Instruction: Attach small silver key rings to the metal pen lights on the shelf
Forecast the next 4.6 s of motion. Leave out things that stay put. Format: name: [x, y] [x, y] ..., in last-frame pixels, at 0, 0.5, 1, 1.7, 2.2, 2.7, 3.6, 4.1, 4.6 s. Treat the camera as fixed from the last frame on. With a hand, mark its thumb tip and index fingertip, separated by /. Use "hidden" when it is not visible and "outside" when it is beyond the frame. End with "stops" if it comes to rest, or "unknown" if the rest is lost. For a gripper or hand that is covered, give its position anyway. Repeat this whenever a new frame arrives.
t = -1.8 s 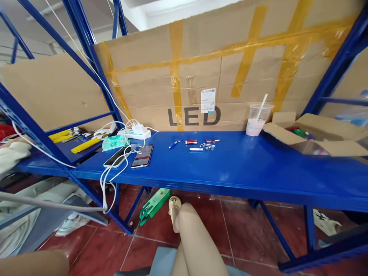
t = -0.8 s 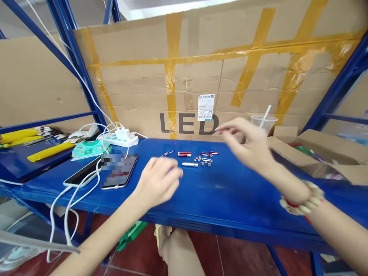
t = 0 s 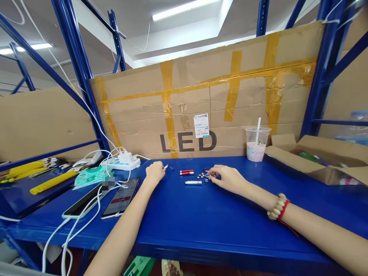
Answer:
left hand: [164, 170]/[163, 169] [184, 170]/[181, 168] [194, 172]/[193, 172] [195, 167]/[195, 164] [199, 177]/[196, 173] [204, 179]/[201, 176] [199, 177]/[192, 175] [200, 180]/[192, 179] [200, 179]/[193, 176]
right hand: [212, 177]/[208, 177] [210, 177]/[210, 178] [210, 180]/[209, 180] [203, 185]/[198, 183] [205, 180]/[206, 180] [204, 175]/[202, 175] [207, 178]/[207, 177] [211, 178]/[211, 179] [207, 177]/[208, 179]

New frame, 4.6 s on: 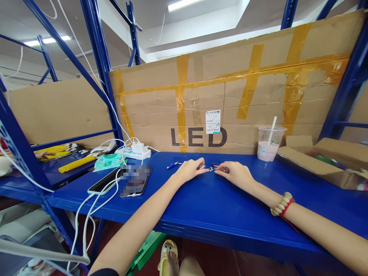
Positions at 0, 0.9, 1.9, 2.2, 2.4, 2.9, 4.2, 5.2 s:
silver pen light: hidden [209, 169] hidden hidden hidden [216, 173] hidden [210, 170]
left hand: [210, 171]/[203, 168] [218, 170]/[216, 172] [221, 174]/[224, 177] [220, 174]/[225, 177] [219, 174]/[224, 176] [218, 173]/[224, 175] [214, 171]/[215, 172] [214, 172]/[212, 171]
right hand: [217, 171]/[218, 172] [217, 167]/[217, 168] [222, 173]/[226, 175] [222, 173]/[225, 178] [220, 172]/[226, 180] [220, 171]/[224, 180] [218, 165]/[221, 177] [218, 165]/[225, 173]

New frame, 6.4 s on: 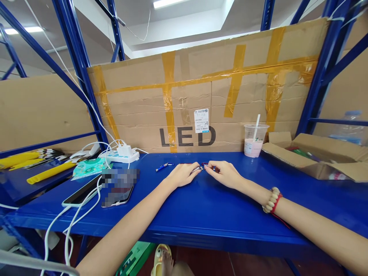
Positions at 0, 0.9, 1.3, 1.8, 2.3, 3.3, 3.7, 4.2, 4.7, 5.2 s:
right hand: [206, 167]/[212, 174] [209, 178]/[218, 182] [208, 159]/[219, 169] [207, 162]/[218, 168] [207, 162]/[220, 169] [204, 170]/[199, 170] [204, 168]/[200, 171] [206, 165]/[205, 167] stops

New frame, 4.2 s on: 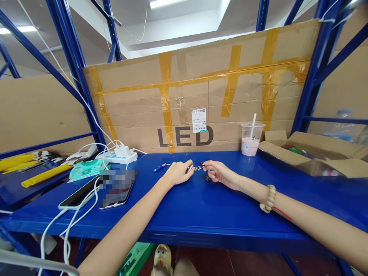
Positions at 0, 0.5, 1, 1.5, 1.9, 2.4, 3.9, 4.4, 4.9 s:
right hand: [204, 164]/[203, 167] [203, 164]/[203, 167] [202, 165]/[203, 168] [202, 167]/[202, 167] [203, 168]/[202, 166] [208, 172]/[201, 165] [205, 173]/[201, 170] [211, 171]/[203, 170] [211, 171]/[203, 171]

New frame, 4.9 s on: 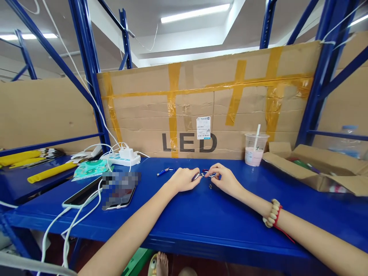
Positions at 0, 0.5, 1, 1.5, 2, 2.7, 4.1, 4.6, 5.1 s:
right hand: [215, 178]/[206, 178] [214, 178]/[206, 178] [218, 178]/[206, 177] [221, 182]/[206, 176] [213, 178]/[206, 177] [221, 182]/[208, 178] [207, 179]/[206, 178] [205, 183]/[209, 185] [208, 180]/[205, 179]

